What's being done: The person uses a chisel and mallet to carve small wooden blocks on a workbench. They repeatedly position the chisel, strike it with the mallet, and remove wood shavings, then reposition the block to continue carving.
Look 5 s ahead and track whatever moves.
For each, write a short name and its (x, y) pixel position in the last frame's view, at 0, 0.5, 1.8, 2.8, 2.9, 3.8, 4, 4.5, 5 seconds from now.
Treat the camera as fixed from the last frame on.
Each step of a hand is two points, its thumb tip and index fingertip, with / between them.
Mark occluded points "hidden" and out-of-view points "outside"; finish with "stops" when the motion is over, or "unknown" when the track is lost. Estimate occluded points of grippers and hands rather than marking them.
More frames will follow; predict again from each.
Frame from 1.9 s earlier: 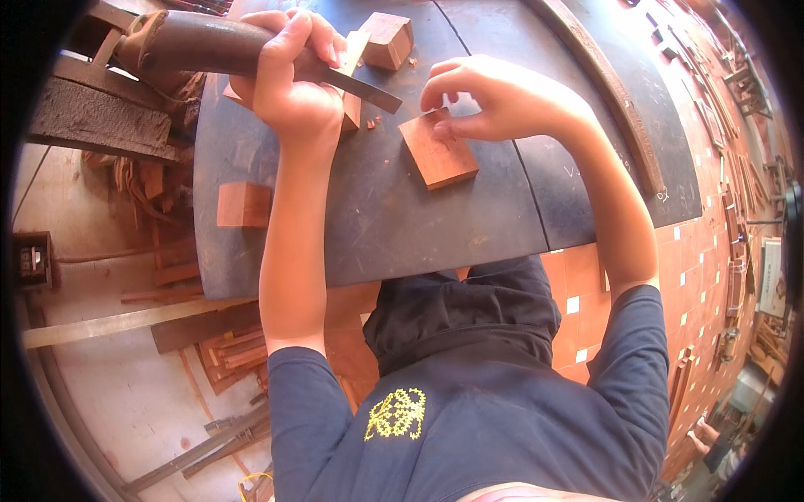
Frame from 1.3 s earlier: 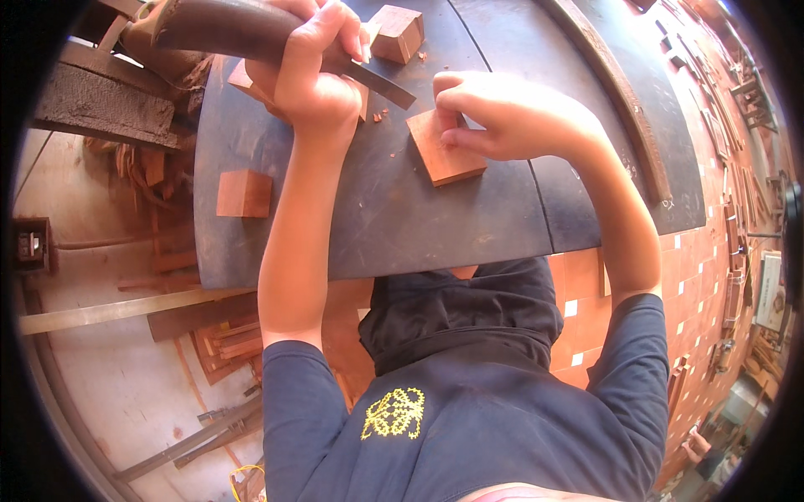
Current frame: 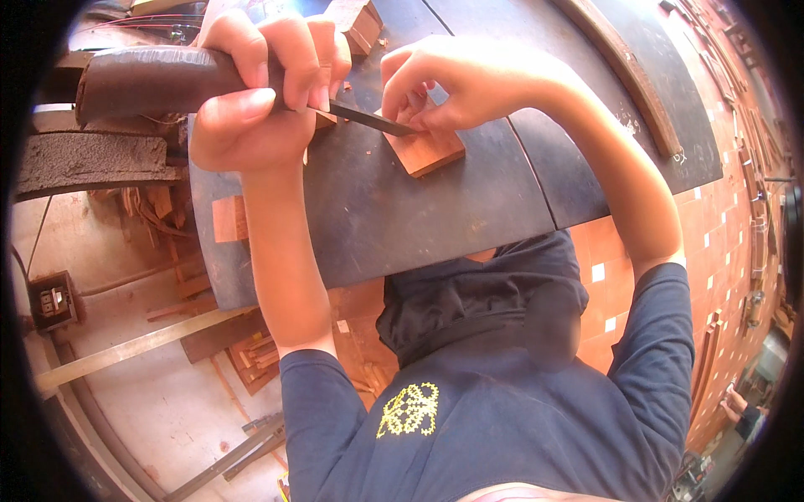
chisel with dark wooden handle: (258, 88) (252, 97) (257, 89) (269, 88) (244, 118) (286, 88) (305, 81) (359, 41) outside
long dark wooden mallet stick: (628, 65) (628, 65) (628, 65) (628, 65) (628, 65) (628, 65) (628, 65) (586, 13) (713, 75)
left hand: (246, 109)/(251, 85) (246, 138)/(247, 96) (283, 121)/(277, 90) (338, 137)/(322, 105) (295, 152)/(282, 120) (332, 117)/(308, 89) (362, 101)/(334, 81) (431, 45)/(405, 53) (571, 34)/(513, 6)
right hand: (419, 121)/(405, 120) (454, 40)/(445, 32) outside (683, 131)/outside (623, 68)/outside unknown

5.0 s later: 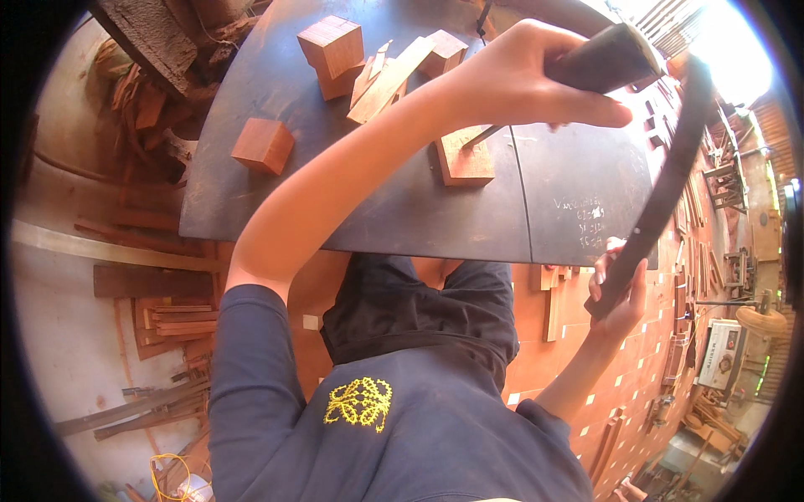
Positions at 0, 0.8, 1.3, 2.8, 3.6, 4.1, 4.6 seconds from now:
chisel with dark wooden handle: (559, 78) (614, 120) (623, 109) (618, 76) (600, 63) (561, 213) (560, 214)
long dark wooden mallet stick: (672, 182) (746, 282) (752, 303) (763, 231) (718, 125) (725, 239) (726, 328)
left hand: (614, 129)/(591, 106) (629, 166)/(639, 140) (638, 150)/(642, 129) (638, 118)/(640, 91) (630, 105)/(631, 79) (595, 281)/(603, 265) (592, 294)/(603, 265)
right hand: (642, 260)/(619, 248) (685, 339)/(680, 301) (653, 345)/(657, 306) (688, 318)/(662, 286) (656, 299)/(634, 283) (642, 333)/(616, 301) (660, 378)/(622, 341)

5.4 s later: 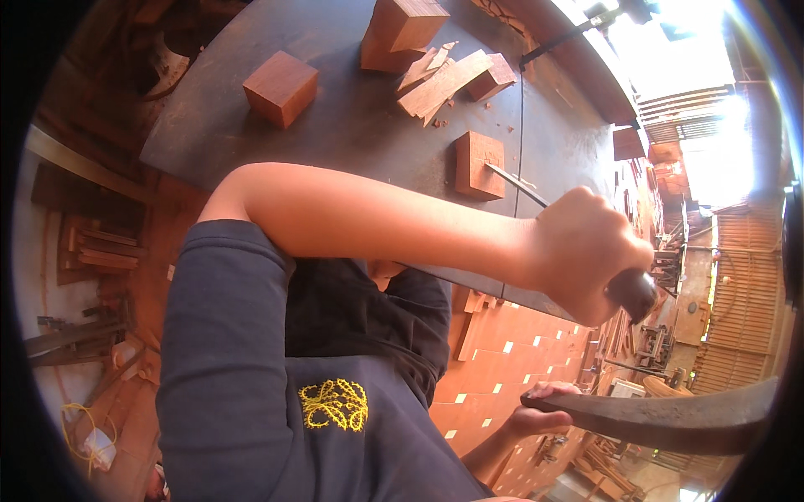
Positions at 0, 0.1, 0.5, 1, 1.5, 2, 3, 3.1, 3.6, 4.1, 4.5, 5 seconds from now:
chisel with dark wooden handle: (572, 226) (572, 219) (571, 217) (575, 215) (572, 222) (567, 220) (556, 210) (555, 205) (549, 195) (551, 192) (551, 188) (558, 182)
long dark wooden mallet stick: (653, 420) (663, 327) (670, 332) (658, 318) (662, 361) (650, 419) (619, 426) (610, 333) (629, 358) (600, 381) (646, 375) (628, 401)
left hand: (599, 290)/(608, 272) (609, 281)/(614, 262) (609, 278)/(611, 264) (610, 280)/(611, 265) (596, 286)/(604, 274) (588, 285)/(596, 271) (574, 275)/(584, 264) (573, 268)/(584, 256) (570, 261)/(579, 247) (574, 258)/(580, 244) (572, 255)/(575, 238) (584, 245)/(586, 228)
right hand: (570, 425)/(560, 387) (570, 398)/(562, 382) (569, 404)/(557, 393) (565, 388)/(556, 378) (567, 392)/(559, 377) (562, 409)/(561, 390) (549, 398)/(538, 370) (532, 367)/(524, 356) (546, 380)/(532, 360) (542, 376)/(523, 363) (570, 412)/(542, 361) (551, 406)/(537, 368)

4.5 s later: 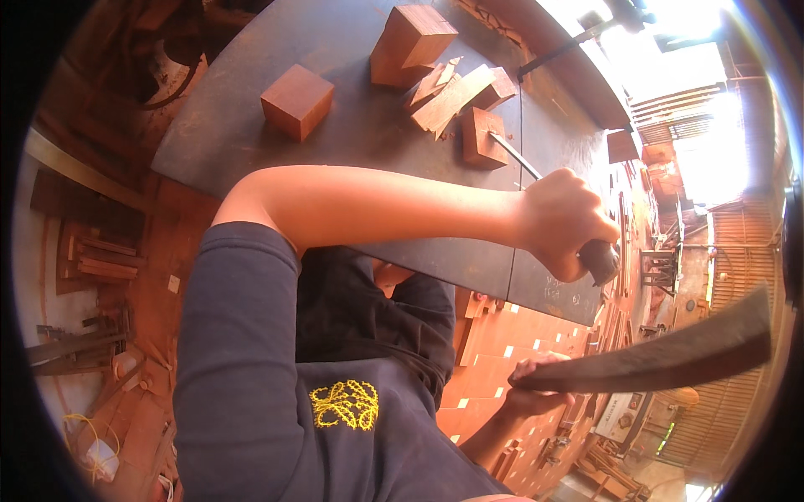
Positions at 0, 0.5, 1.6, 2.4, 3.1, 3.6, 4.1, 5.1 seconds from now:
chisel with dark wooden handle: (553, 195) (560, 189) (557, 202) (558, 195) (550, 190) (546, 185) stops
long dark wooden mallet stick: (647, 368) (631, 393) (628, 378) (624, 370) (628, 347) (608, 305) (605, 293) (606, 321)
left hand: (573, 256)/(576, 240) (584, 247)/(586, 230) (583, 268)/(594, 252) (586, 264)/(599, 249) (578, 259)/(592, 241) (574, 250)/(585, 235) (579, 238)/(584, 228) (571, 243)/(578, 229)
right hand: (576, 406)/(547, 359) (558, 401)/(542, 366) (550, 386)/(535, 363) (549, 381)/(536, 357) (565, 378)/(535, 358) (540, 356)/(516, 348) (536, 353)/(517, 346) (535, 361)/(512, 342)

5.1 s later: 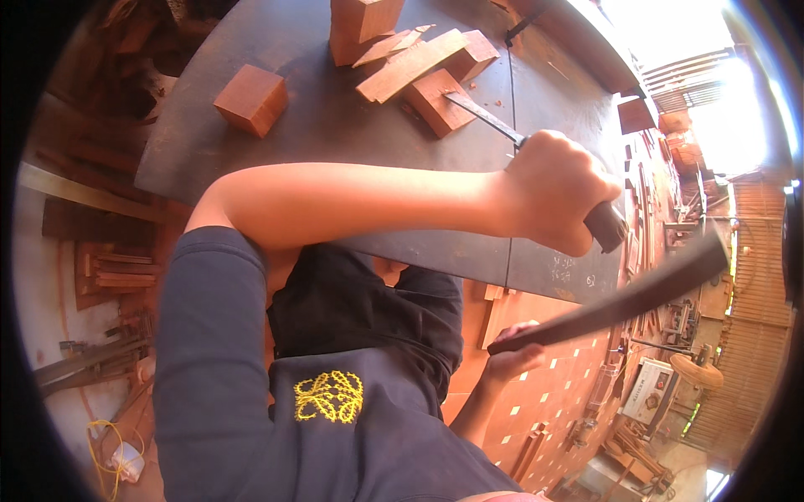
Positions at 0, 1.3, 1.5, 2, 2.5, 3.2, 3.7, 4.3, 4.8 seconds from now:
chisel with dark wooden handle: (530, 151) (530, 161) (528, 161) (519, 150) (527, 137) (529, 122) (532, 121) (518, 108) (520, 107)
long dark wooden mallet stick: (622, 305) (602, 366) (593, 361) (620, 330) (623, 341) (619, 292) (632, 339) (620, 238) (643, 313)
square wooden block with carved recess: (438, 103) (438, 103) (438, 103) (438, 103) (438, 103) (438, 103) (438, 103) (428, 83) (431, 81)
left hand: (572, 218)/(579, 201) (562, 237)/(570, 219) (559, 237)/(571, 219) (549, 223)/(564, 207) (571, 202)/(578, 187) (583, 179)/(586, 164) (579, 184)/(587, 169) (577, 169)/(581, 153) (567, 170)/(573, 155)
right hand: (542, 351)/(520, 328) (532, 367)/(521, 332) (525, 362)/(512, 327) (569, 356)/(533, 327) (540, 361)/(522, 327) (532, 341)/(517, 323) (575, 355)/(545, 313) (553, 316)/(527, 314) (570, 347)/(540, 315)

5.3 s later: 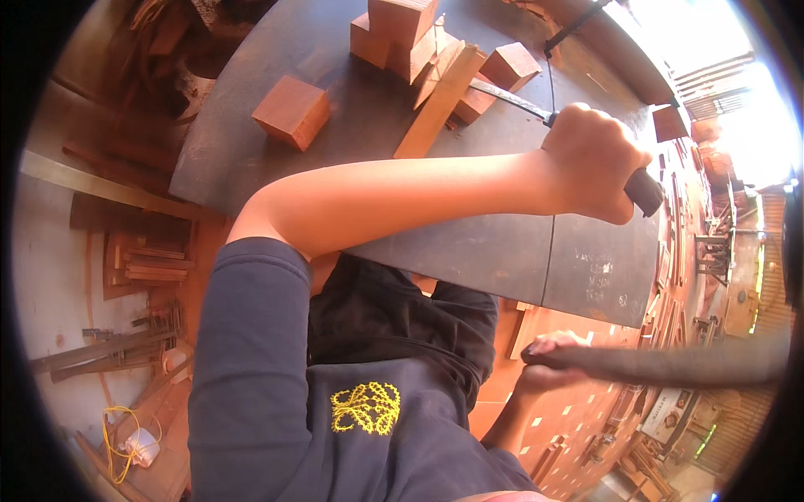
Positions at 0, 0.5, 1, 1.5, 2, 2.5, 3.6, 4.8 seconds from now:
chisel with dark wooden handle: (562, 125) (558, 126) (546, 124) (540, 142) (544, 182) (559, 170) (528, 232) (528, 282)
long dark wooden mallet stick: (660, 366) (638, 280) (657, 277) (627, 194) (624, 181) (636, 201) stops
square wooden block with carved recess: (474, 102) (474, 102) (474, 102) (474, 102) (474, 102) (474, 102) (543, 171) (527, 151)
thin pointed wood offcut: (436, 75) (436, 75) (436, 75) (436, 75) (436, 75) (436, 75) (518, 170) (535, 167)
long flat wood strip: (438, 104) (401, 86) stops
left hand: (610, 187)/(615, 171) (602, 185)/(610, 171) (592, 183)/(599, 172) (569, 210)/(576, 203) (550, 251)/(560, 247) (562, 260)/(576, 254) (532, 303)/(541, 299) (524, 350)/(516, 341)
right hand: (590, 380)/(560, 342) (567, 340)/(538, 331) (601, 317)/(581, 327) (604, 264)/(604, 285) (608, 243)/(629, 252) (477, 123)/(501, 96) (533, 149)/(534, 137) (552, 177)/(560, 161)

